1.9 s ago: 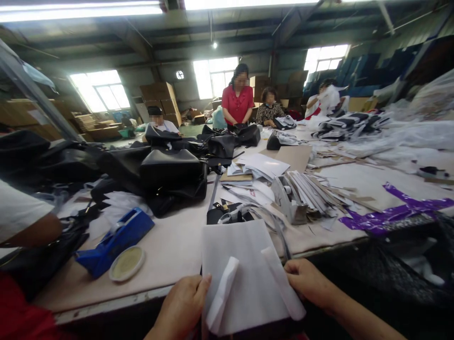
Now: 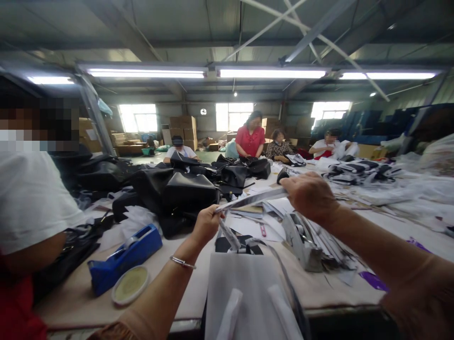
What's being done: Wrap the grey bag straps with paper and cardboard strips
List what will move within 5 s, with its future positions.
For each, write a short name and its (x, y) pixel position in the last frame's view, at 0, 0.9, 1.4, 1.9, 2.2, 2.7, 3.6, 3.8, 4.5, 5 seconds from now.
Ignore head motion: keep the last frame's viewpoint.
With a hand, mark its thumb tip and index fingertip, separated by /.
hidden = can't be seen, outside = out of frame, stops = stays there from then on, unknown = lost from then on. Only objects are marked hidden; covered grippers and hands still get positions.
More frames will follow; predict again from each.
grey paper-wrapped bag strap: (255, 196) (302, 182) (305, 171) (311, 173) (315, 194) (260, 266) (270, 203) (262, 207) (250, 217) (238, 211)
left hand: (220, 213)/(224, 218) (240, 227)/(237, 221) (251, 248)/(254, 236) (245, 242)/(239, 245) (241, 243)/(239, 247) unknown
right hand: (289, 189)/(285, 188) (324, 195)/(321, 188) (334, 183)/(333, 175) (356, 179)/(354, 180) (387, 207)/(342, 197) (274, 274)/(259, 284) (270, 211)/(265, 208) (256, 212)/(253, 210) (261, 292)/(256, 298) (267, 325)/outside

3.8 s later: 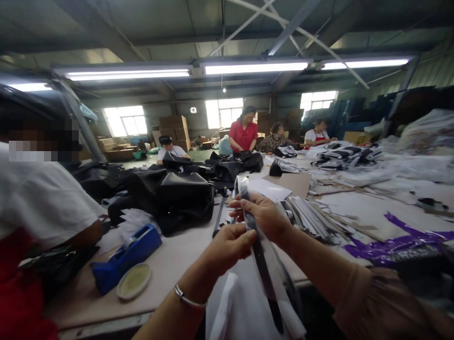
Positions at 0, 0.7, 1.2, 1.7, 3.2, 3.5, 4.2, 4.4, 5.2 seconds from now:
grey paper-wrapped bag strap: (245, 194) (237, 204) (225, 200) (219, 212) (194, 242) (159, 267) (185, 214) (187, 218) (207, 227)
left hand: (259, 231)/(257, 246) (234, 197)/(241, 203) (222, 188)/(229, 190) (231, 236)/(235, 245) unknown
right hand: (240, 198)/(238, 198) (249, 266)/(246, 273) (253, 290)/(257, 303) (247, 254)/(246, 262) (227, 207)/(230, 198) (219, 237)/(220, 235) (234, 229)/(236, 235) (240, 253)/(235, 286) (242, 272)/(227, 266)

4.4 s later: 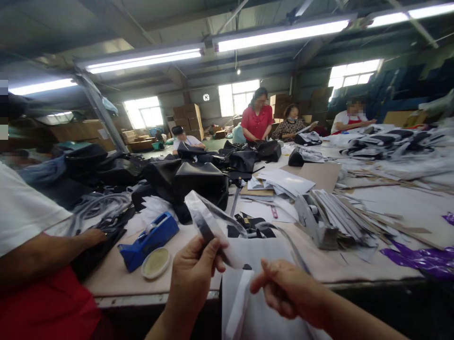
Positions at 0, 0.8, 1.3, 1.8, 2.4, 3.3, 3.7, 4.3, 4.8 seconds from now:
grey paper-wrapped bag strap: (201, 212) (222, 221) (193, 253) (214, 229) (211, 239) (247, 232) (223, 246) (251, 244) (251, 253)
left hand: (221, 238)/(225, 242) (246, 273)/(246, 261) (242, 282)/(247, 285) (250, 289)/(245, 287) (245, 290)/(252, 298) (253, 299)/(252, 313) (247, 287)/(244, 297) (253, 300)/(253, 296) (252, 293)/(254, 300)
right hand: (258, 253)/(252, 286) (260, 270)/(243, 262) (257, 276)/(242, 271) (254, 290)/(247, 293) (243, 291)/(247, 298) (246, 300)/(247, 304) (249, 298)/(248, 310) (245, 292)/(252, 300) (250, 300)/(254, 298)

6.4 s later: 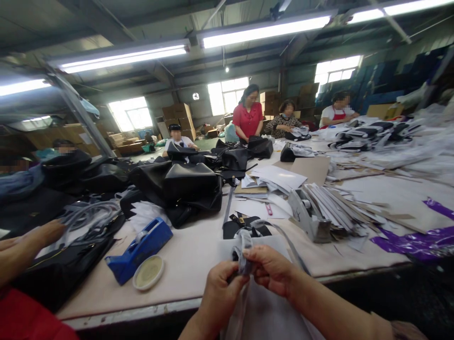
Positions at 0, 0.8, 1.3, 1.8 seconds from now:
grey paper-wrapped bag strap: (243, 250) (242, 249) (255, 251) (250, 262)
left hand: (246, 276)/(250, 273) (245, 273)/(249, 278) (248, 326)/(240, 318) unknown
right hand: (243, 251)/(249, 259) (242, 255)/(249, 260) (255, 254)/(262, 261) (250, 277)/(256, 287)

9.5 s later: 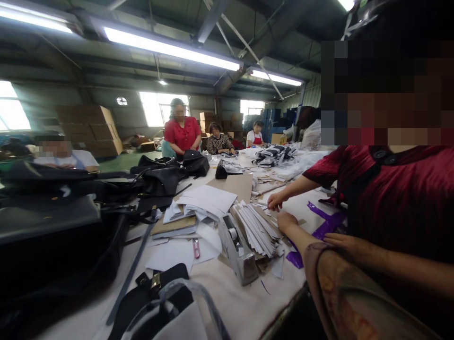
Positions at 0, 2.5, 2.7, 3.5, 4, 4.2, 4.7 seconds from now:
grey paper-wrapped bag strap: (145, 316) (145, 316) (145, 316) outside outside stops
brown cardboard strip: hidden (235, 311) (234, 313) outside outside outside hidden
right hand: (275, 221)/(278, 218) (201, 269)/(204, 263) (201, 270)/(205, 267) (139, 331)/(171, 261) unknown

